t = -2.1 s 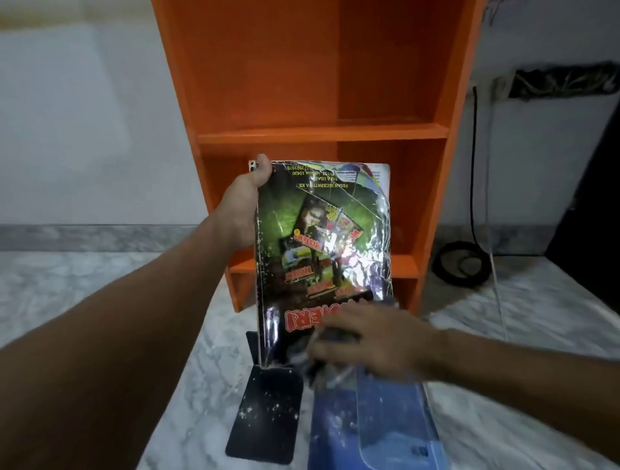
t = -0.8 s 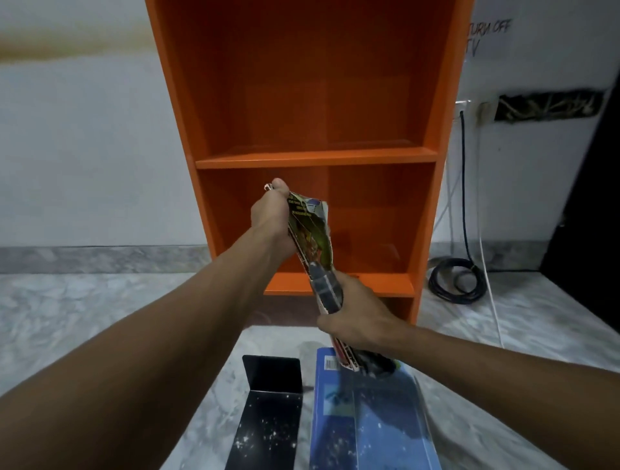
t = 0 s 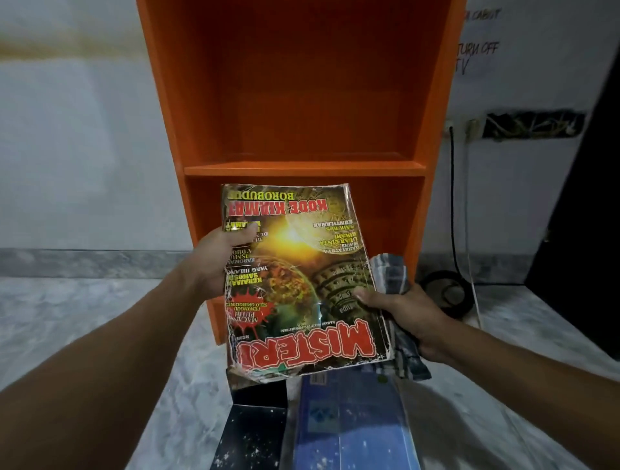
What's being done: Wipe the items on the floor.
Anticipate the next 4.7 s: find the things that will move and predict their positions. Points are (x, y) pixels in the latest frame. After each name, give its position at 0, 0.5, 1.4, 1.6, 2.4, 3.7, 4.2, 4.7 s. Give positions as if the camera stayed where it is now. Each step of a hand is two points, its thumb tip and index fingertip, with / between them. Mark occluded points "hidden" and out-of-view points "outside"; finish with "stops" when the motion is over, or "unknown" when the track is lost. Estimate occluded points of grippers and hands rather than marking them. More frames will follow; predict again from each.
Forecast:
Misteri magazine: (300, 276) (310, 280) (309, 277) (312, 284) (323, 276) (322, 276) (318, 263) (305, 249)
grey plaid cloth: (395, 305) (379, 214) (319, 350) (347, 262) (339, 193) (340, 193) (335, 450) (339, 446)
left hand: (260, 230)/(269, 228) (277, 230)/(277, 223) (288, 213)/(290, 218) (290, 209)/(285, 218) (287, 193)/(295, 217) (271, 202)/(296, 225) (258, 198)/(285, 210) (235, 191)/(271, 200)
right hand: (354, 293)/(356, 281) (366, 224)/(356, 179) (342, 380)/(306, 364) (348, 265)/(343, 211) (342, 215)/(342, 176) (353, 229)/(340, 180) (334, 432)/(306, 433) (315, 332)/(315, 336)

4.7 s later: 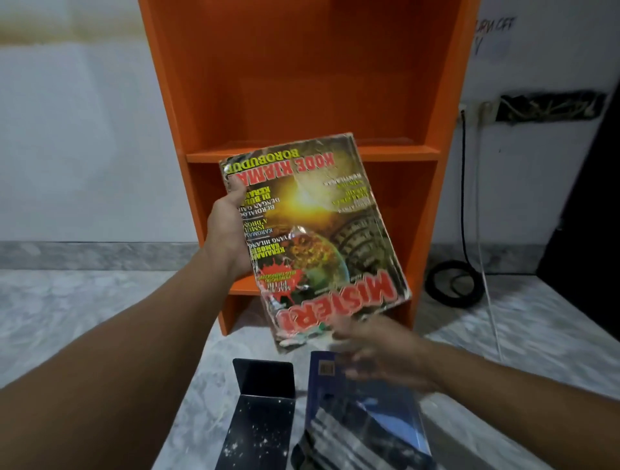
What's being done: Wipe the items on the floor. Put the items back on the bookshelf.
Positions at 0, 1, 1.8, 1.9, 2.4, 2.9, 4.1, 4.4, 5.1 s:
Misteri magazine: (314, 237) (320, 220) (260, 139) (253, 137) (239, 98) (217, 103) (194, 91) (204, 102) (204, 102)
left hand: (240, 177)/(277, 186) (281, 247)/(285, 243) (196, 145)/(187, 153) (184, 145)/(187, 146) (189, 106)/(185, 102) (199, 100)/(196, 98) (181, 98)/(158, 100) (189, 117)/(175, 117) (300, 229)/(300, 230)
right hand: (326, 324)/(324, 327) (374, 162)/(393, 124) (285, 154)/(290, 153) (278, 144)/(286, 142) (277, 108)/(285, 110) (249, 107)/(257, 109) (213, 131)/(222, 109) (236, 134)/(242, 105) (351, 280)/(354, 268)

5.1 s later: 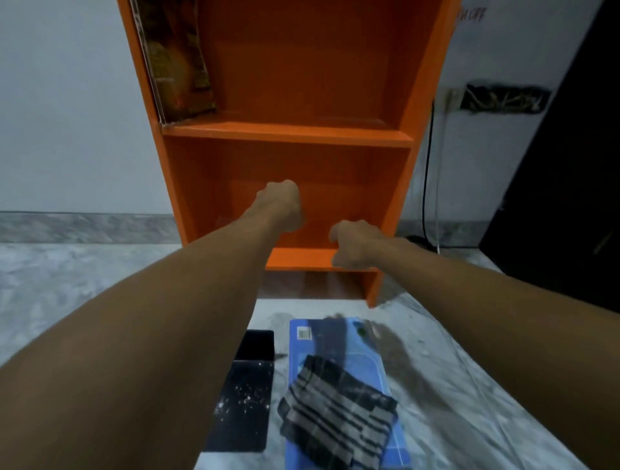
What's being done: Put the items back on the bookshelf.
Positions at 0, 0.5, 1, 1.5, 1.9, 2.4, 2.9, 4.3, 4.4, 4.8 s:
grey plaid cloth: (337, 414) (350, 418) (365, 388) (380, 405) (416, 259) (342, 254) (363, 204) (295, 378) (322, 395) (311, 297)
blue math textbook: (341, 383) (341, 383) (343, 399) (346, 386) (352, 324) (346, 303) (333, 306) (329, 266) (321, 265) (336, 266)
left hand: (289, 213)/(289, 214) (295, 327)/(291, 328) (321, 340)/(302, 338) (329, 321)/(333, 326) (333, 252)/(338, 264) (314, 217)/(325, 237) (300, 223)/(314, 241) (293, 172)/(312, 176) (286, 169)/(308, 173) (297, 173)/(320, 181)
right hand: (334, 260)/(336, 248) (331, 410)/(325, 376) (353, 371)/(350, 351) (357, 387)/(359, 367) (397, 249)/(393, 238) (345, 272)/(335, 239) (356, 216)/(365, 194) (305, 378)/(283, 365) (322, 399)/(306, 385) (317, 304)/(303, 285)

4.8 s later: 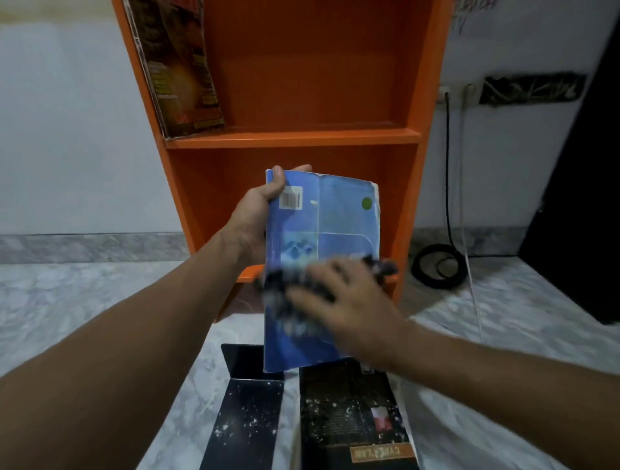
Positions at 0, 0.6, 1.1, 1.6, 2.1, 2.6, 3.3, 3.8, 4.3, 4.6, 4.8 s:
grey plaid cloth: (295, 298) (345, 346) (342, 203) (341, 147) (322, 195) (328, 286) (385, 203) (378, 130) (367, 106) (337, 360) (348, 176)
blue math textbook: (322, 264) (294, 269) (320, 272) (316, 270) (299, 263) (287, 242) (315, 224) (322, 218) (315, 228) (304, 212) (314, 224)
left hand: (284, 168)/(311, 177) (266, 167)/(298, 190) (281, 165)/(317, 190) (288, 167)/(319, 191) (271, 157)/(298, 170) (251, 145)/(270, 150) (266, 182)/(284, 198) (273, 163)/(276, 163) (271, 166)/(281, 163) (262, 159)/(274, 156) (269, 165)/(280, 164)
right hand: (310, 309)/(293, 288) (356, 345)/(332, 325) (355, 234)/(342, 191) (340, 184)/(329, 138) (334, 218)/(321, 181) (330, 295)/(316, 268) (346, 229)/(356, 185) (362, 153)/(360, 112) (369, 141)/(360, 85) (336, 365)/(323, 346) (345, 195)/(338, 166)

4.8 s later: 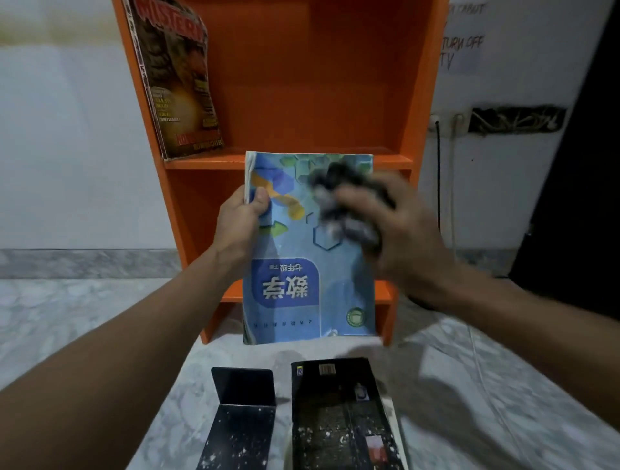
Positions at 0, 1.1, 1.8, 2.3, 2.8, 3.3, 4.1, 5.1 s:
grey plaid cloth: (344, 205) (318, 334) (321, 206) (348, 455) (340, 434) stops
blue math textbook: (309, 247) (324, 239) (312, 255) (315, 238) (303, 247) (309, 218) (289, 229) (188, 57)
left hand: (266, 190)/(277, 189) (271, 171)/(296, 178) (264, 189)/(289, 200) (256, 197)/(275, 203) (242, 214)/(259, 222) (258, 243)/(233, 250) (262, 246)/(265, 241) (170, 132)/(166, 122)
right hand: (341, 222)/(334, 193) (317, 355)/(296, 338) (327, 227)/(318, 201) (334, 420)/(305, 398) (313, 324)/(318, 322) (365, 194)/(360, 186) (334, 243)/(380, 202) (240, 108)/(247, 106)

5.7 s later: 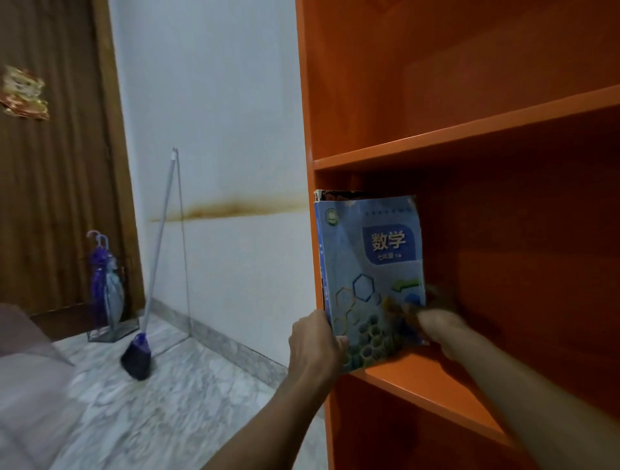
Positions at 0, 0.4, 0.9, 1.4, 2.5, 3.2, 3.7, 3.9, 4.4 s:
blue math textbook: (372, 278) (367, 272) (359, 269) (354, 271) (354, 396) stops
left hand: (348, 332)/(337, 317) (341, 330)/(325, 312) (335, 324)/(324, 311) (344, 324)/(322, 321) (366, 467)/(357, 452) outside outside outside outside
right hand: (406, 310)/(410, 314) (391, 300)/(398, 292) (385, 299)/(393, 293) (373, 302)/(380, 284) (412, 442)/(414, 407) unknown

